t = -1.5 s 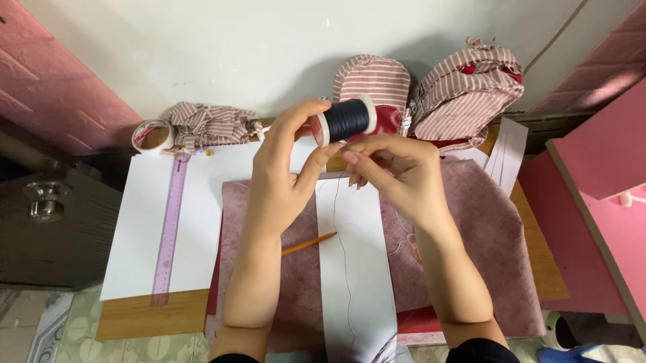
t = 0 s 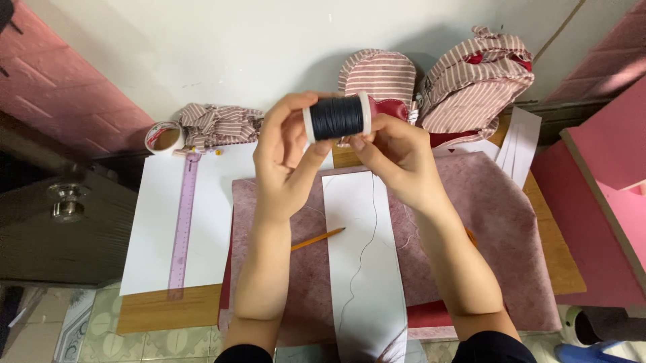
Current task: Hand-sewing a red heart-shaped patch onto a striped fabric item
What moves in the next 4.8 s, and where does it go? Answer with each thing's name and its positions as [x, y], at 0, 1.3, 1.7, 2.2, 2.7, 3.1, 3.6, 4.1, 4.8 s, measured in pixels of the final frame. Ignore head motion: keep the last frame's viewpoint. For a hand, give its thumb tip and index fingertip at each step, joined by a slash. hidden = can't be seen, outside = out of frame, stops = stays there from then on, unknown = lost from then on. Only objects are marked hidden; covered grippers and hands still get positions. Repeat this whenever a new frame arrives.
spool of dark navy thread: [337, 117] [400, 173] [316, 99] [345, 110] [380, 164] [388, 171] [323, 99] [342, 115] [340, 125]
left hand: [339, 141]/[320, 97] [388, 188]/[398, 146] [319, 121]/[290, 83] [337, 127]/[333, 91] [362, 176]/[375, 143] [368, 184]/[377, 149] [319, 118]/[300, 87] [340, 126]/[333, 84] [322, 133]/[331, 90]
right hand: [353, 140]/[355, 142] [438, 94]/[428, 93] [342, 144]/[339, 140] [414, 114]/[405, 107] [439, 90]/[431, 92] [412, 92]/[407, 89] [336, 137]/[328, 132] [368, 119]/[362, 116] [361, 133]/[357, 125]

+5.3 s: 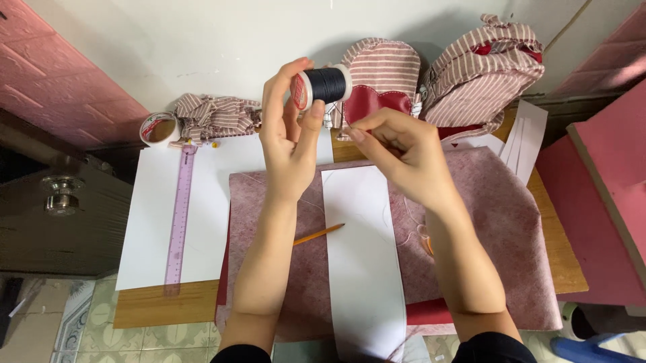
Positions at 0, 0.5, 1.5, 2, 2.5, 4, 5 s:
spool of dark navy thread: [322, 85] [288, 79] [366, 126] [373, 128] [354, 126] [362, 104] [395, 147]
left hand: [317, 101]/[307, 66] [289, 90]/[283, 56] [351, 145]/[354, 116] [368, 148]/[363, 100] [358, 143]/[340, 102] [357, 123]/[356, 94] [402, 160]/[395, 124]
right hand: [355, 134]/[353, 137] [493, 93]/[483, 96] [372, 148]/[379, 92] [380, 155]/[396, 88] [374, 134]/[373, 126] [392, 135]/[378, 131] [423, 125]/[406, 128]

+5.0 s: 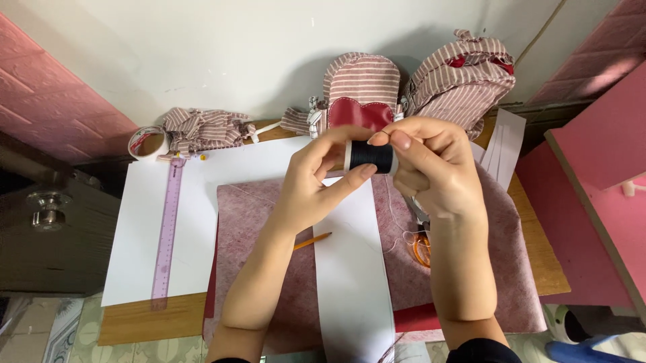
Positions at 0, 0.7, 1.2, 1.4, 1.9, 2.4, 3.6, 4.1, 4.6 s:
spool of dark navy thread: [370, 157] [345, 152] [316, 125] [330, 127] [363, 157] [353, 161] [284, 137] [288, 144] [265, 141]
left hand: [377, 170]/[369, 136] [351, 169]/[343, 141] [324, 139]/[315, 121] [337, 142]/[329, 116] [366, 175]/[371, 147] [356, 180]/[353, 143] [288, 148]/[291, 124] [291, 150]/[288, 135] [269, 146]/[270, 132]
right hand: [396, 136]/[380, 139] [376, 128]/[361, 124] [352, 148]/[338, 145] [374, 145]/[361, 143] [398, 125]/[385, 124] [366, 136]/[358, 133] [410, 106]/[408, 112] [314, 164]/[309, 155] [351, 126]/[352, 130]

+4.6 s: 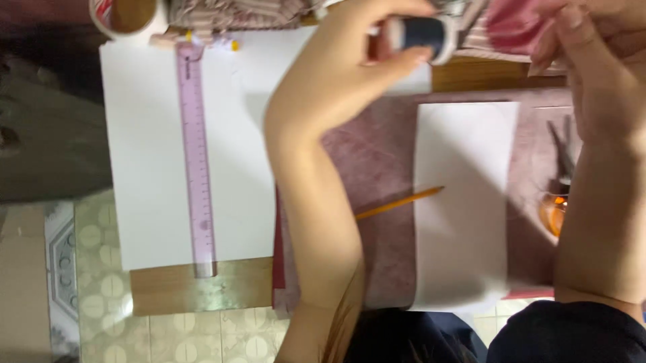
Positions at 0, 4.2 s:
spool of dark navy thread: [419, 35] [353, 38]
left hand: [429, 47]/[436, 12] [370, 30]/outside

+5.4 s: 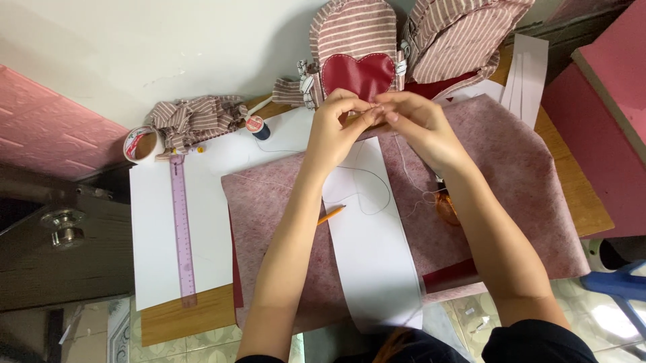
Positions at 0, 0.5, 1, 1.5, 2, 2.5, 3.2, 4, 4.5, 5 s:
pale pink thread with needle: [405, 167] [402, 170] [400, 169] [400, 171] [401, 174] [401, 174] [396, 171] [392, 171] [397, 170] [399, 167]
left hand: [378, 113]/[374, 108] [388, 112]/[384, 108] [396, 117]/[395, 113] [397, 116]/[394, 112] [407, 123]/[407, 120] [408, 122]/[405, 121] [396, 139]/[395, 125] [396, 132]/[390, 132] [363, 127]/[368, 129] [360, 125]/[368, 128]
right hand: [383, 114]/[373, 94] [394, 113]/[388, 105] [401, 123]/[394, 115] [405, 122]/[403, 116] [407, 129]/[403, 118] [410, 130]/[405, 115] [426, 124]/[424, 117] [428, 101]/[426, 108] [396, 108]/[392, 112] [396, 111]/[391, 112]

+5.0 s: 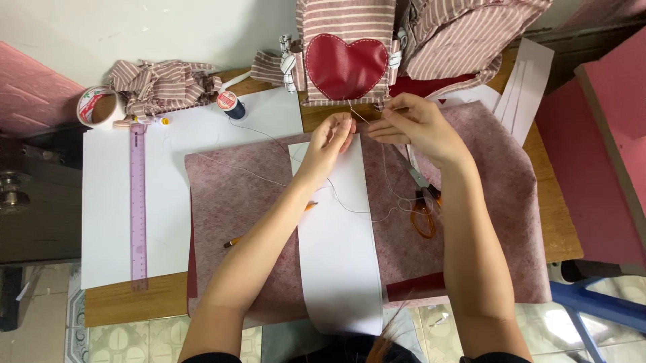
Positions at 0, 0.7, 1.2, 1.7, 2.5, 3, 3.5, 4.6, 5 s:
pale pink thread with needle: [385, 166] [393, 171] [393, 171] [393, 171] [393, 170] [390, 169] [403, 180] stops
right hand: [387, 109]/[382, 110] [382, 105]/[378, 109] [372, 113]/[368, 116] [375, 107]/[370, 111] [378, 105]/[374, 109] [379, 107]/[380, 100] [371, 103]/[371, 102] [366, 111]/[373, 114] [367, 110]/[373, 112]

